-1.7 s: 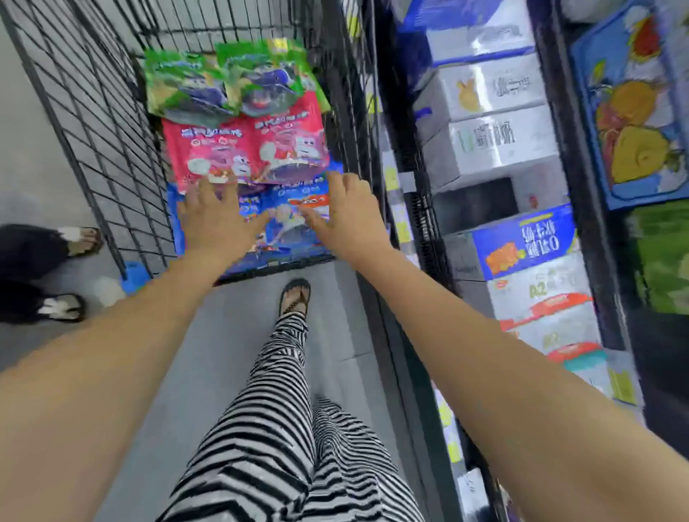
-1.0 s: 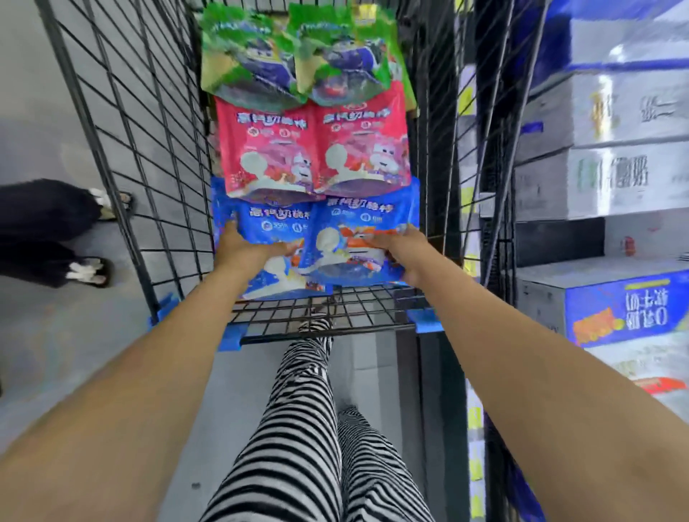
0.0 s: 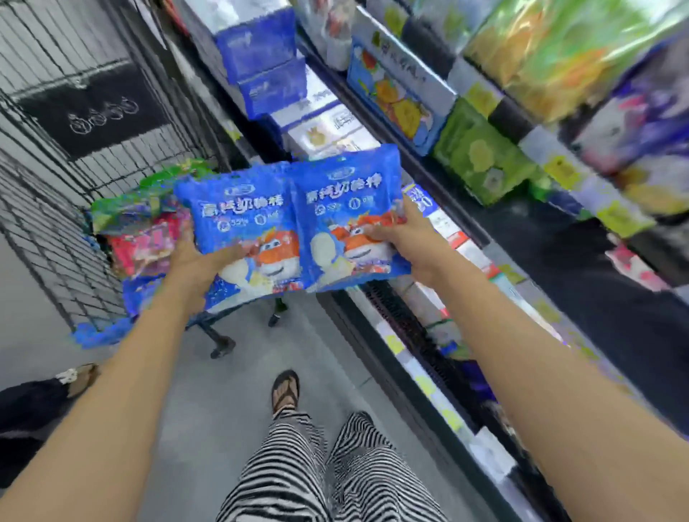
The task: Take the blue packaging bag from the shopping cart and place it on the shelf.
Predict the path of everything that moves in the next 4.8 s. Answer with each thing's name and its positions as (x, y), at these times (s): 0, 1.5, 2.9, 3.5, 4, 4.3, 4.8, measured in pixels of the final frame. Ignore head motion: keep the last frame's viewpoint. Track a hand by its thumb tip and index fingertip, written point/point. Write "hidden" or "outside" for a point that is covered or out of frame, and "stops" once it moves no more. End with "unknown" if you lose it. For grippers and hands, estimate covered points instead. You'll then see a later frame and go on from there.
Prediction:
blue cheese stick bag: (348, 220) outside outside hidden hidden hidden hidden
blue cheese stick bag: (243, 236) (568, 317) (648, 320) outside outside outside outside
left hand: (248, 251)/(226, 223) (554, 336)/(585, 273) (634, 339)/(672, 286) (678, 364)/outside outside outside (656, 398)/outside
right hand: (361, 234)/(367, 209) outside outside outside outside outside (650, 403)/outside

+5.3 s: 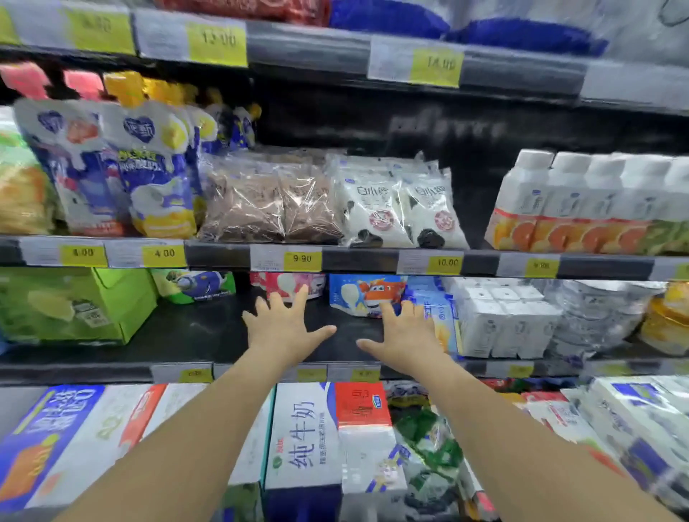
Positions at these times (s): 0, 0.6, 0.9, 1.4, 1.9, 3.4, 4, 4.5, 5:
blue cheese stick bag: hidden outside outside outside outside hidden (77, 370) (325, 382) (365, 351)
blue cheese stick bag: hidden hidden hidden hidden hidden hidden outside (181, 409) (253, 382)
left hand: (335, 322)/(303, 279) outside unknown
right hand: (357, 338)/(384, 302) (187, 506)/(226, 395) outside unknown

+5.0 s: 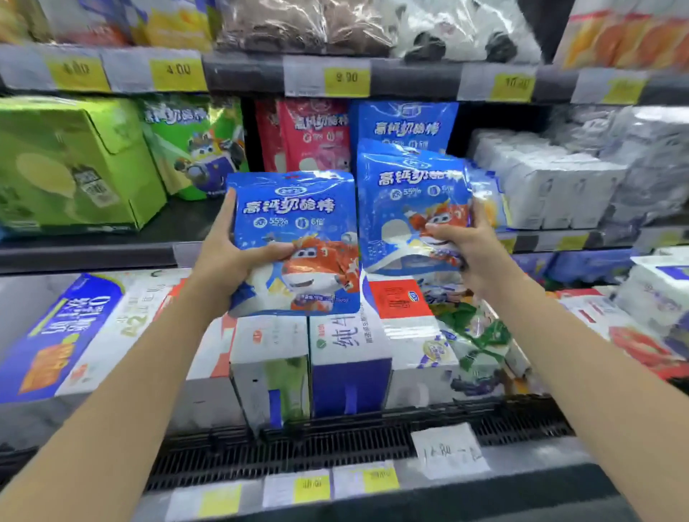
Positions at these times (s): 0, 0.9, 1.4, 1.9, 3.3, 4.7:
blue cheese stick bag: (415, 211) (410, 162) (422, 167) (408, 158) (367, 151) (367, 151)
blue cheese stick bag: (295, 243) (306, 171) (303, 170) (305, 169) (426, 171) (427, 168)
left hand: (293, 254)/(256, 193) (307, 177)/(262, 117) (299, 174)/(254, 112) (302, 174)/(256, 111) (431, 170)/(376, 104) (386, 218)/(356, 161)
right hand: (424, 231)/(446, 202) (416, 196)/(436, 160) (433, 213)/(432, 189) (419, 165)/(425, 146) (434, 212)/(432, 197) (425, 220)/(473, 197)

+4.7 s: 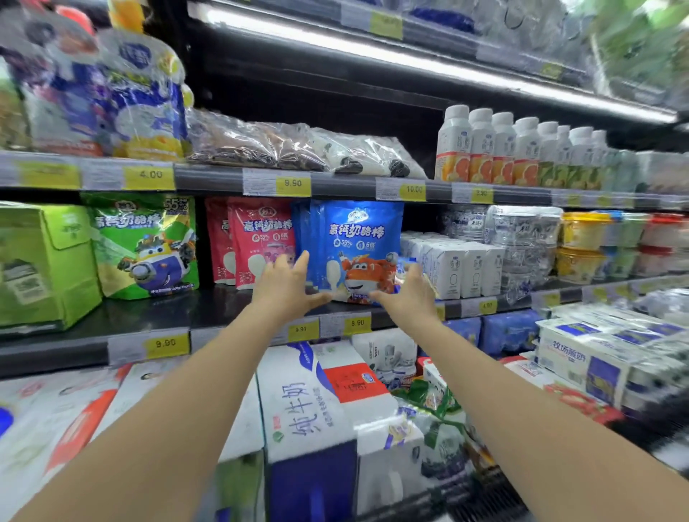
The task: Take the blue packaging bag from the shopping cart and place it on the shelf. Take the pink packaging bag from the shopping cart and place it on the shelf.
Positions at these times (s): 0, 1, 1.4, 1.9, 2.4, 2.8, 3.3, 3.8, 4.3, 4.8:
left hand: (334, 293)/(303, 248) (277, 256)/(222, 249) outside unknown
right hand: (367, 291)/(402, 270) (298, 270)/(311, 258) outside/(45, 304) unknown

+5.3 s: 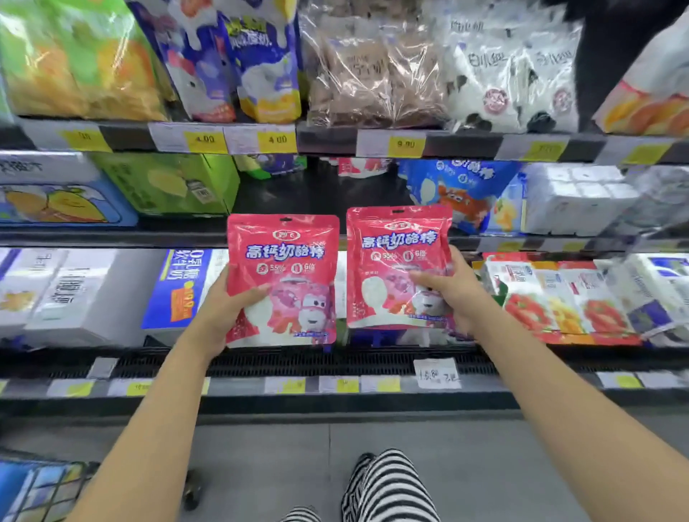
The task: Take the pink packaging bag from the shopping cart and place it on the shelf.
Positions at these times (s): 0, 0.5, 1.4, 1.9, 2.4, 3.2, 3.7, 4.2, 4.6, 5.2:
pink cheese stick bag: (399, 267) (395, 270) (364, 160) (358, 152) (325, 161) (325, 161) (325, 161) (325, 161) (325, 161) hidden
pink cheese stick bag: (282, 280) (298, 276) (286, 207) (281, 210) (298, 214) (366, 181) (373, 174) (368, 186) stops
left hand: (273, 289)/(266, 265) (288, 284)/(283, 268) (277, 215)/(268, 187) (275, 233)/(266, 187) (291, 228)/(279, 193) (353, 215)/(321, 147) (362, 210)/(328, 144) (348, 253)/(320, 202) (355, 215)/(328, 174) (330, 229)/(287, 190)
right hand: (406, 276)/(423, 249) (404, 274)/(420, 251) (367, 167)/(382, 149) (363, 171)/(369, 155) (359, 178)/(361, 187) (358, 212)/(376, 187) (365, 205)/(390, 184) (364, 260)/(397, 222) (377, 228)/(397, 191) (365, 240)/(378, 204)

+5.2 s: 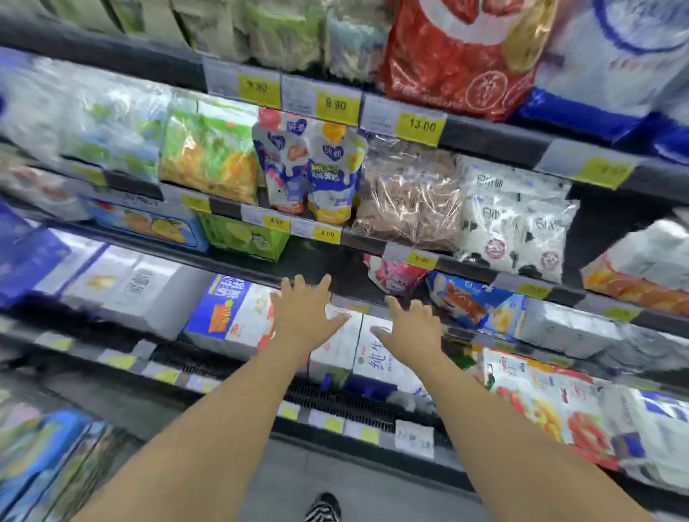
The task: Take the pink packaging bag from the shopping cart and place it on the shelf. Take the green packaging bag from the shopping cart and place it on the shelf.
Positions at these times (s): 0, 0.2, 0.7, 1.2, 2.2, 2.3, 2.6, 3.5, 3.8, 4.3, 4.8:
green cheese stick bag: hidden outside outside outside outside outside outside outside (28, 369) (278, 331) (352, 338)
green cheese stick bag: hidden outside outside outside outside outside outside outside outside (172, 360) (268, 339)
left hand: (348, 311)/(325, 270) (290, 331)/(261, 295) (31, 425)/outside outside outside outside outside outside outside (168, 382)/(138, 354) (263, 358)/(243, 323)
right hand: (372, 324)/(390, 296) (308, 338)/(325, 308) (47, 396)/(66, 356) outside outside outside outside outside (9, 393)/(16, 356) (265, 342)/(301, 308) (339, 356)/(365, 334)

